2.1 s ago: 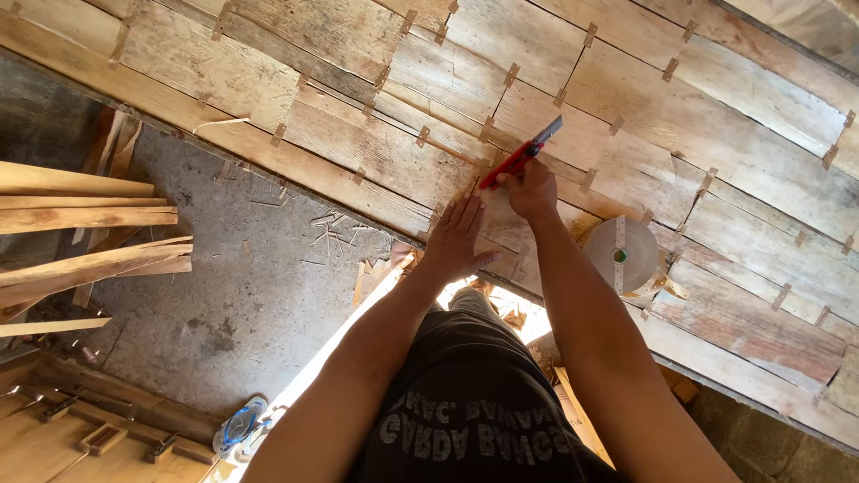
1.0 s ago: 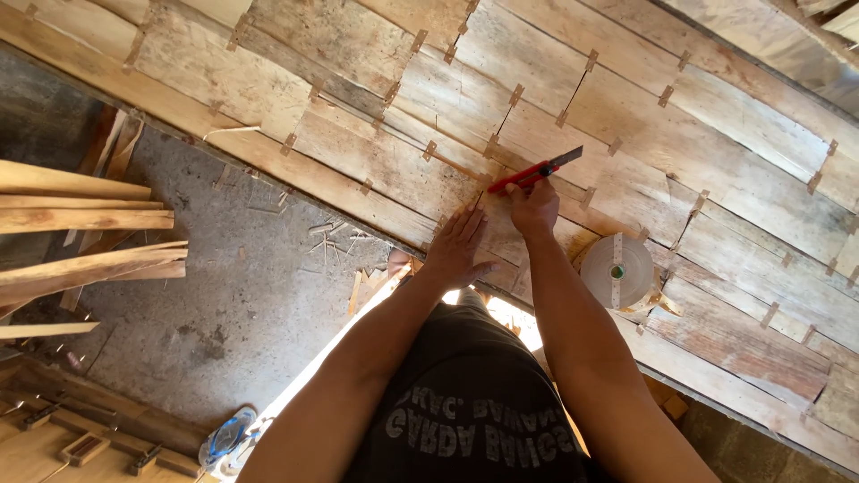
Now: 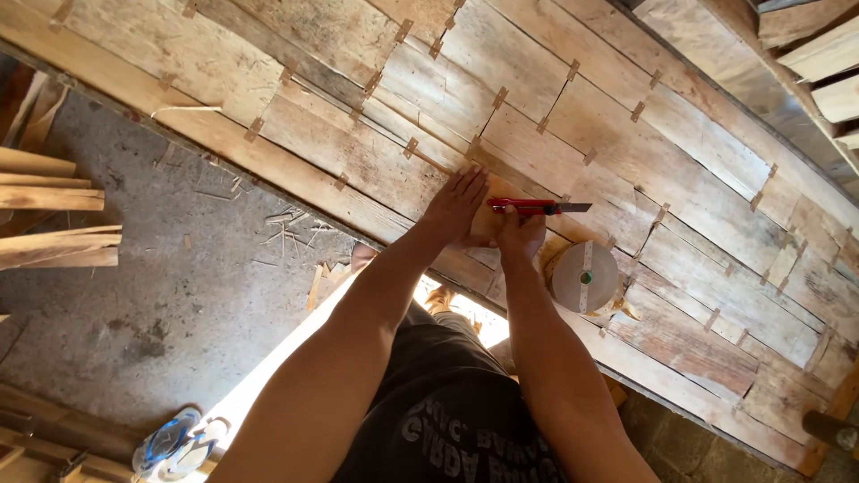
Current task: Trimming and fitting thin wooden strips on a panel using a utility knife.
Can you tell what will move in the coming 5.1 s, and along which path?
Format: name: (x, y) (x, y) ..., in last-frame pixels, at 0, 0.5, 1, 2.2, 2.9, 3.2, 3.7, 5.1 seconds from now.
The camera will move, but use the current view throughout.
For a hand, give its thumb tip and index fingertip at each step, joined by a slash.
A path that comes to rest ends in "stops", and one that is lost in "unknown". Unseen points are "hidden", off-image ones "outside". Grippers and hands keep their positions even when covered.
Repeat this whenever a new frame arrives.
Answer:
red utility knife: (538, 207) (557, 200) (522, 203) (527, 217) (522, 214) (511, 206) (517, 207) (500, 217)
left hand: (490, 247)/(484, 182) (476, 299)/(463, 240) (504, 295)/(468, 236) (507, 302)/(474, 257) (496, 280)/(460, 229) (454, 263)/(426, 216) (406, 242)/(373, 186) (447, 198)/(424, 147)
right hand: (509, 208)/(519, 205) (526, 199)/(534, 199) (493, 212)/(497, 210) (501, 227)/(508, 225) (496, 226)/(499, 225) (486, 217)/(487, 215) (492, 214)/(491, 212) (475, 222)/(474, 221)

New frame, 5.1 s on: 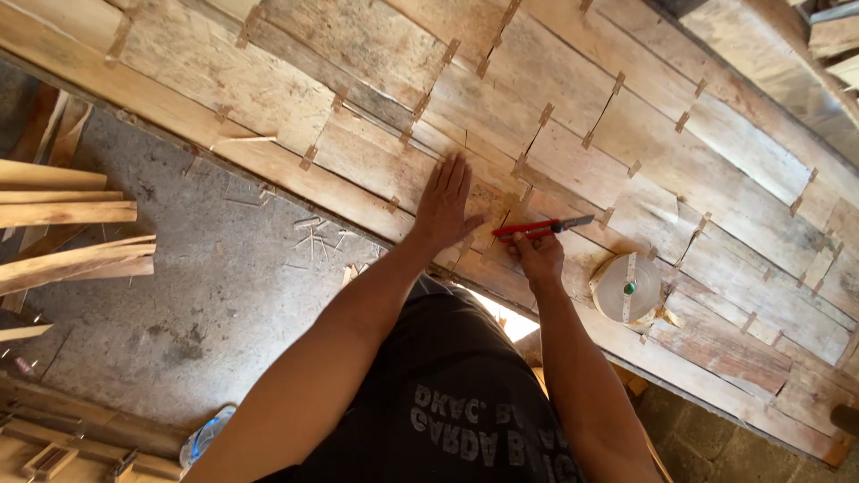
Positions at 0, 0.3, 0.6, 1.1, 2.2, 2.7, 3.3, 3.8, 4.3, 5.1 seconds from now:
left hand: (491, 215)/(465, 162) (473, 234)/(456, 178) (477, 226)/(452, 174) (486, 225)/(466, 168) (520, 205)/(509, 154) (471, 170)/(435, 127) (478, 177)/(456, 146) (438, 143)/(416, 132) (414, 138)/(425, 133) (414, 140)/(434, 140)

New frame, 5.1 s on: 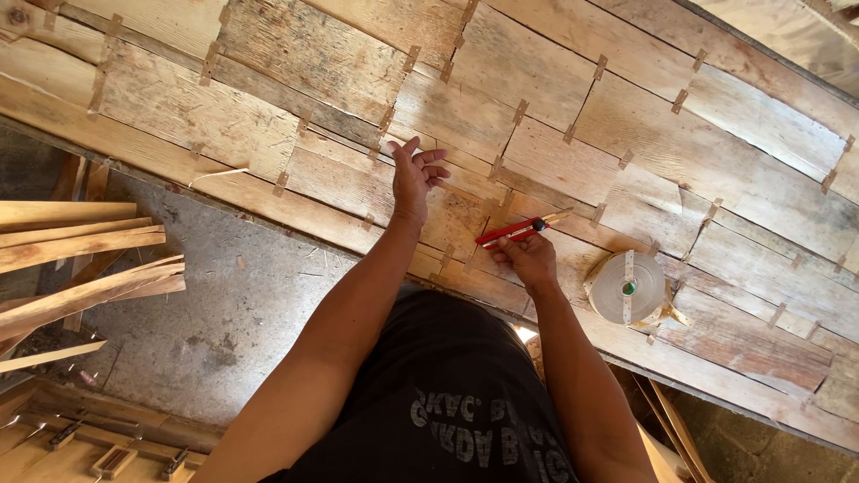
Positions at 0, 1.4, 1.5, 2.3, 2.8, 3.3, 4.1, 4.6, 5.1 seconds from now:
red utility knife: (523, 228) (519, 225) (518, 225) (510, 220) (514, 217) (608, 120) (593, 104) (592, 114) (581, 90)
left hand: (390, 143)/(417, 137) (466, 194)/(440, 147) (485, 195)/(465, 146) (525, 166)/(507, 114) (525, 162)/(511, 108) (526, 145)/(512, 96) (508, 158)/(525, 112) (506, 157)/(523, 110) (507, 166)/(516, 117)
right hand: (502, 237)/(500, 236) (499, 235)/(497, 233) (497, 235)/(495, 232) (489, 232)/(486, 232) (493, 230)/(489, 227) (579, 125)/(584, 119) (567, 108)/(571, 107) (561, 121)/(568, 123) (554, 95)/(556, 95)

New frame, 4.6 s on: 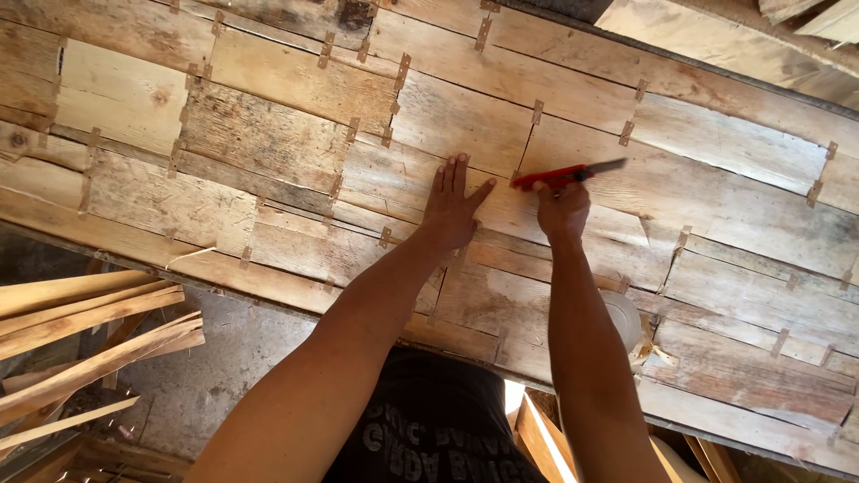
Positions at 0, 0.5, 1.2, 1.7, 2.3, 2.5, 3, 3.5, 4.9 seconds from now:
red utility knife: (568, 174) (553, 151) (538, 145) (539, 145) (530, 151) (525, 154) (582, 140) (620, 121) (556, 122)
left hand: (481, 223)/(493, 176) (482, 233)/(486, 185) (486, 235)/(485, 186) (484, 234)/(484, 187) (491, 241)/(483, 188) (489, 243)/(482, 189) (489, 251)/(482, 189) (489, 256)/(479, 194) (448, 177)/(420, 125)
right hand: (536, 184)/(544, 184) (525, 159)/(528, 157) (501, 154)/(511, 154) (506, 157)/(516, 160) (504, 161)/(517, 159) (502, 165)/(515, 166) (552, 144)/(566, 144) (583, 124)/(596, 126) (525, 131)/(536, 128)

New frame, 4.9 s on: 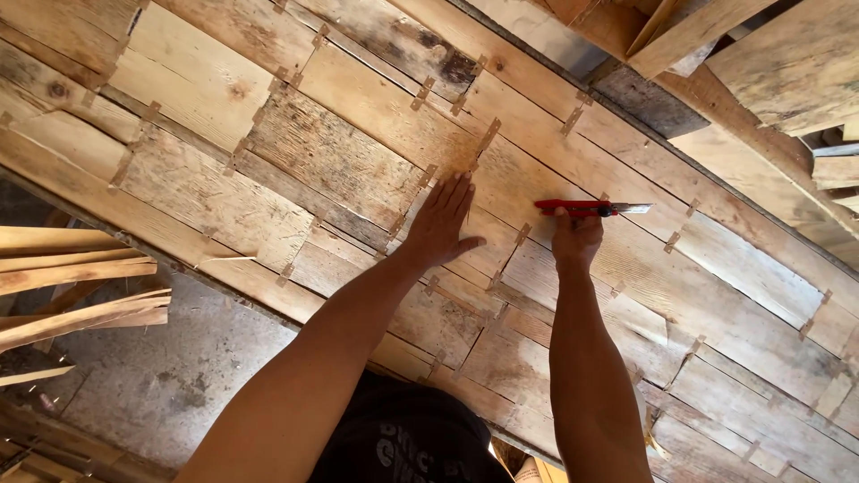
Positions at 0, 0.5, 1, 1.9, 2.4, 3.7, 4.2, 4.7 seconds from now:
red utility knife: (591, 208) (599, 208) (601, 211) (543, 198) (497, 189) (493, 191) (541, 202) (545, 201)
left hand: (486, 241)/(469, 183) (497, 222)/(485, 162) (522, 184)/(506, 126) (512, 141)/(509, 145) (509, 138)/(507, 142) (505, 140)/(502, 140) (503, 116)/(495, 123) (439, 167)/(442, 163)
right hand: (559, 208)/(570, 208) (565, 210)/(576, 208) (566, 209)/(576, 207) (538, 218)/(554, 197) (492, 210)/(517, 176) (491, 209)/(510, 174) (522, 212)/(534, 205) (524, 207)/(534, 208)

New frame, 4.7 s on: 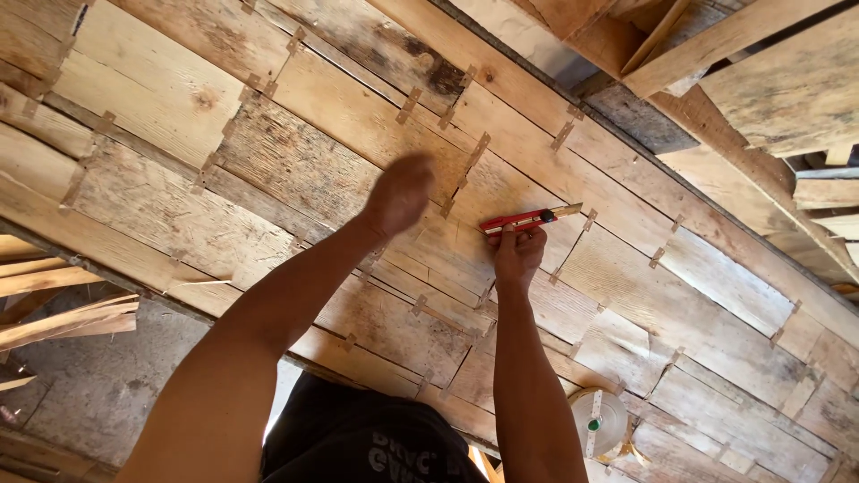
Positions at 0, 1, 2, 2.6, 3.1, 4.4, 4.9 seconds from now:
red utility knife: (530, 219) (531, 217) (525, 213) (527, 211) (535, 219) (517, 300) (451, 326)
left hand: (426, 184)/(430, 180) (447, 144)/(422, 86) (482, 153)/(463, 92) (459, 248)/(439, 186) (412, 262)/(368, 220) (417, 334)/(396, 282) (343, 315)/(315, 261)
right hand: (510, 224)/(519, 225) (510, 222)/(521, 225) (506, 216)/(516, 219) (507, 217)/(519, 217) (509, 223)/(522, 224) (489, 298)/(506, 293) (424, 323)/(443, 318)

